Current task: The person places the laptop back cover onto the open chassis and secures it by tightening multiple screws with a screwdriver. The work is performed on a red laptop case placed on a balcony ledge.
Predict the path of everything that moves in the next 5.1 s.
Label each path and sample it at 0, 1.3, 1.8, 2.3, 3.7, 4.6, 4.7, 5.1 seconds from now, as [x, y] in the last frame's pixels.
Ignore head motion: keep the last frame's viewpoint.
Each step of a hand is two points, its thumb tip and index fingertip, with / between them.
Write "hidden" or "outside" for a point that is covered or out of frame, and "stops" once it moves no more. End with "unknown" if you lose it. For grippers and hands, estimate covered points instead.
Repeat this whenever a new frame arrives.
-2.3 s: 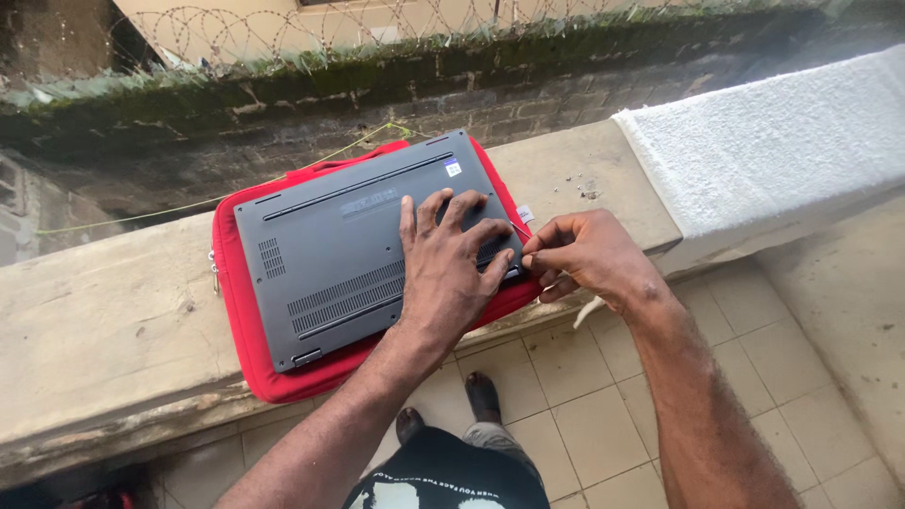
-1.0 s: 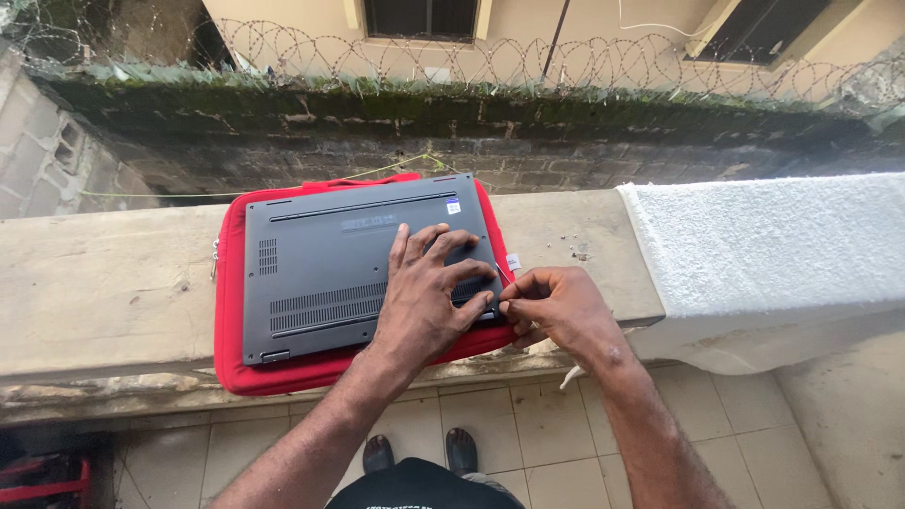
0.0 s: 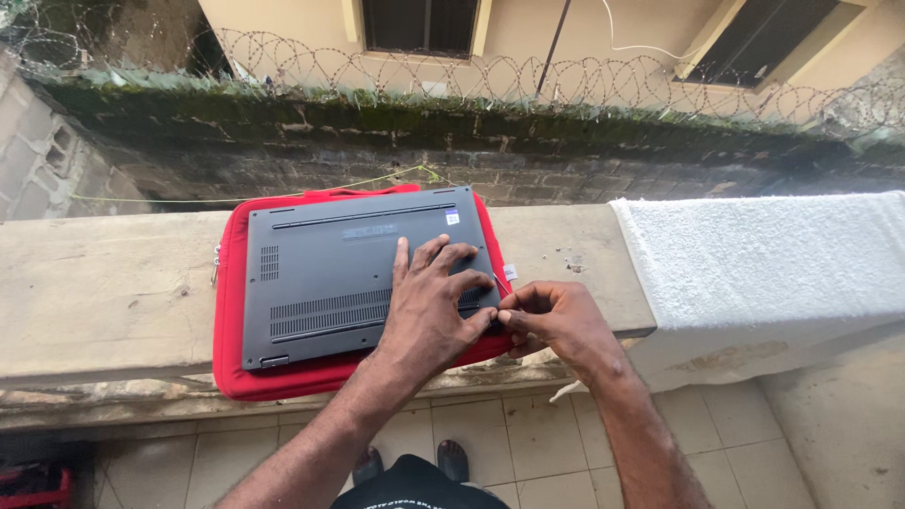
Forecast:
small screwdriver with orange handle: [509, 293] [522, 303] [526, 302] [527, 305] [521, 307] [535, 319] stops
right hand: [503, 313]/[502, 311] [536, 302]/[523, 299] [538, 301]/[528, 297] [545, 304]/[533, 300] [529, 308]/[527, 289] [536, 324]/[536, 316] stops

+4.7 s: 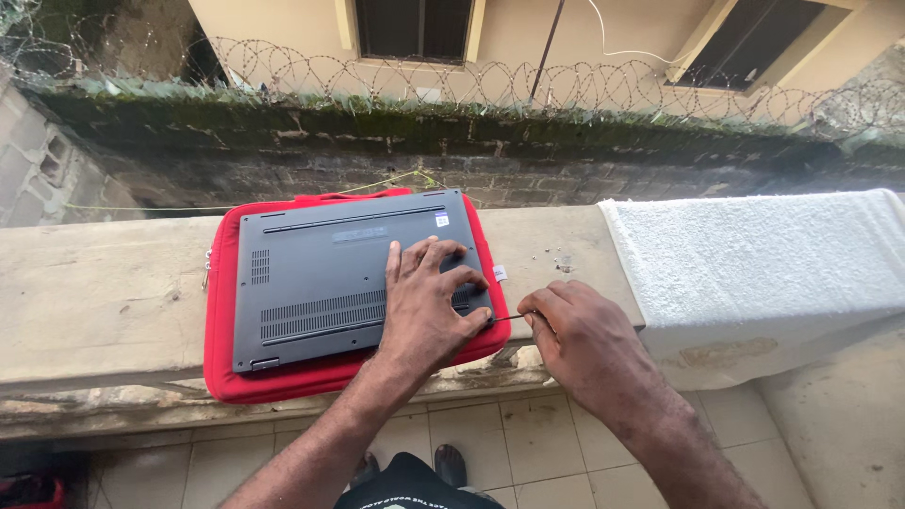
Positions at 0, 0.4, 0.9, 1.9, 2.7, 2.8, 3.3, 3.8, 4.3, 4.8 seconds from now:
small screwdriver with orange handle: [526, 315] [524, 314] [526, 314] [524, 316] [512, 310] [513, 309] [513, 311] [511, 305] stops
right hand: [528, 321]/[525, 311] [527, 321]/[525, 310] [531, 323]/[525, 313] [524, 323]/[524, 315] [524, 312]/[521, 308] [530, 314]/[522, 307] [527, 319]/[518, 304] [521, 303]/[510, 295] [514, 298]/[504, 286] [513, 302]/[503, 284]

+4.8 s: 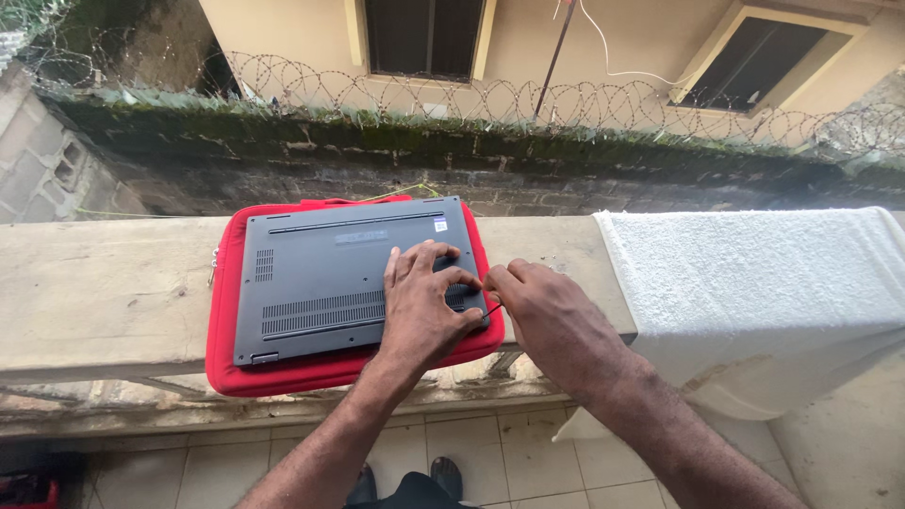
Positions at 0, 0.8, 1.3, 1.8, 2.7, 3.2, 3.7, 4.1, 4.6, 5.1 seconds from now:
small screwdriver with orange handle: [498, 303] [493, 301] [487, 301] [487, 303] [485, 302] [484, 291] [481, 296] [475, 300] [468, 291] [461, 283]
left hand: [478, 320]/[475, 293] [481, 318]/[472, 288] [482, 315]/[472, 288] [483, 317]/[471, 290] [481, 315]/[471, 288] [483, 323]/[481, 314] [483, 331]/[481, 311] [488, 320]/[475, 311] [488, 317]/[480, 308] [457, 304]/[473, 294]
right hand: [504, 302]/[495, 284] [512, 294]/[484, 273] [518, 310]/[498, 274] [518, 311]/[487, 277] [502, 307]/[480, 277] [499, 288]/[489, 263] [488, 292]/[494, 279] [487, 294]/[473, 273] [479, 308]/[481, 268] [474, 283]/[482, 281]

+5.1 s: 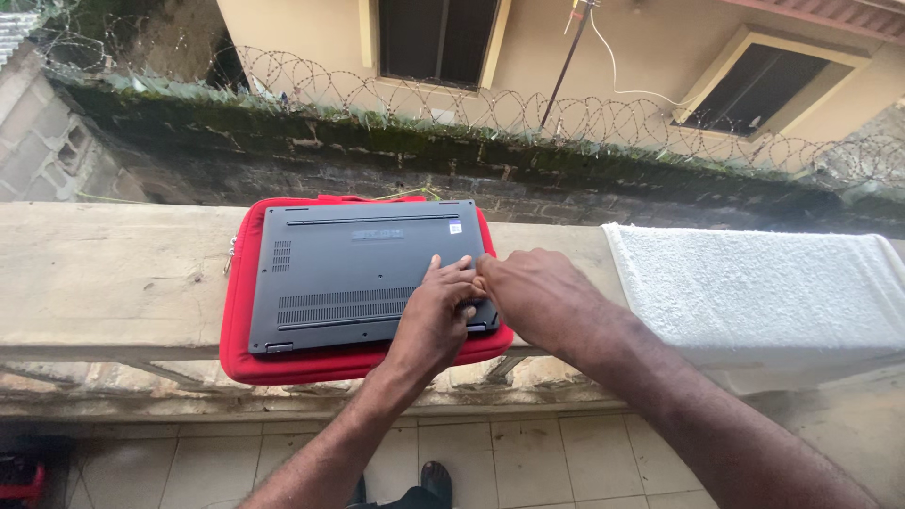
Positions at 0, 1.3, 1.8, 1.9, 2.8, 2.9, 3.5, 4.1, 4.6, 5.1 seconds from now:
small screwdriver with orange handle: [481, 287] [503, 309] [496, 302] [501, 307] [499, 312] [499, 312] [498, 311] [501, 308] [499, 310] [495, 313]
left hand: [473, 308]/[489, 299] [489, 336]/[494, 315] [491, 337]/[488, 315] [490, 336]/[487, 317] [486, 336]/[483, 320] [486, 337]/[483, 318] [489, 338]/[488, 317] [488, 334]/[488, 314] [487, 336]/[483, 320] [485, 334]/[488, 311]
right hand: [494, 287]/[501, 286] [504, 308]/[510, 288] [498, 298]/[499, 282] [523, 310]/[498, 281] [516, 314]/[498, 280] [520, 320]/[499, 286] [512, 307]/[498, 277] [523, 304]/[500, 291] [511, 322]/[485, 282] [515, 313]/[504, 294]

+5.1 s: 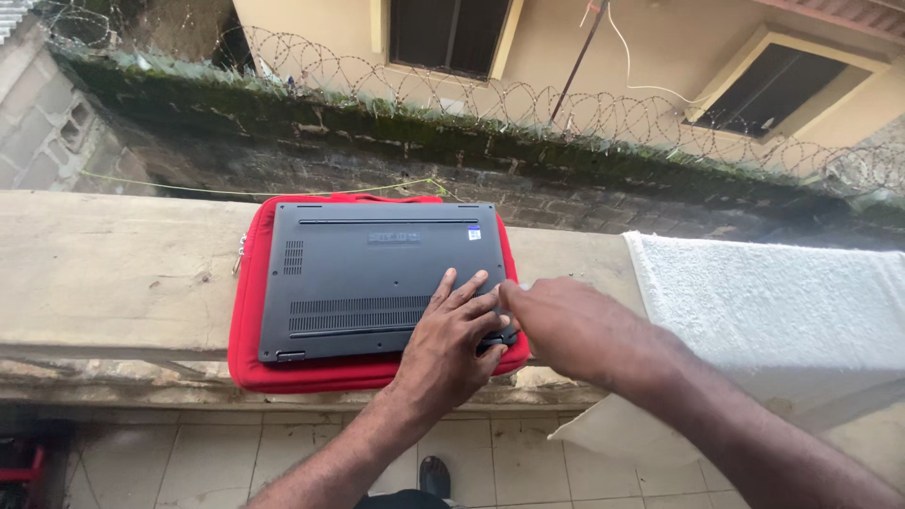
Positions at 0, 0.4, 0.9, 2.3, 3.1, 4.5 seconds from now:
small screwdriver with orange handle: [513, 327] [514, 325] [515, 322] [649, 312] [624, 306] [332, 213]
left hand: [502, 346]/[505, 323] [501, 347]/[506, 315] [503, 345]/[505, 324] [558, 284]/[565, 279] [598, 278]/[595, 279] [268, 225]/[282, 222]
right hand: [535, 328]/[523, 307] [509, 324]/[499, 302] [528, 329]/[515, 292] [645, 320]/[630, 306] [630, 321]/[624, 295] [316, 218]/[322, 216]

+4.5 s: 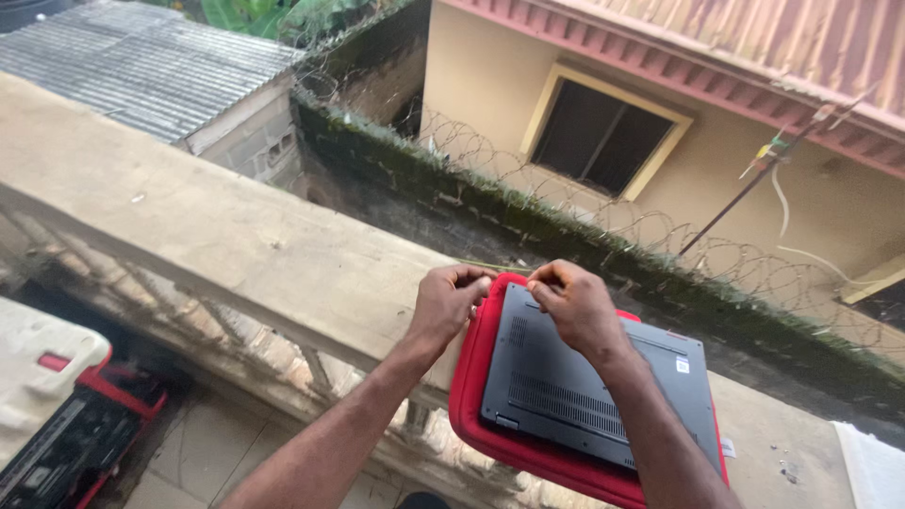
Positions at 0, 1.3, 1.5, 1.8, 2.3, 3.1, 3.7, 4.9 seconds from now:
small screwdriver with orange handle: [544, 286] [517, 291] [519, 293] [521, 292] [520, 292] [521, 291] [520, 291] [528, 293]
left hand: [489, 282]/[494, 281] [492, 305]/[484, 283] stops
right hand: [531, 286]/[532, 285] [495, 281]/[499, 283] [494, 282]/[498, 285] [498, 282]/[500, 283] [497, 282]/[500, 283] [499, 283]/[502, 283] [500, 285]/[500, 284] [502, 271]/[509, 284]

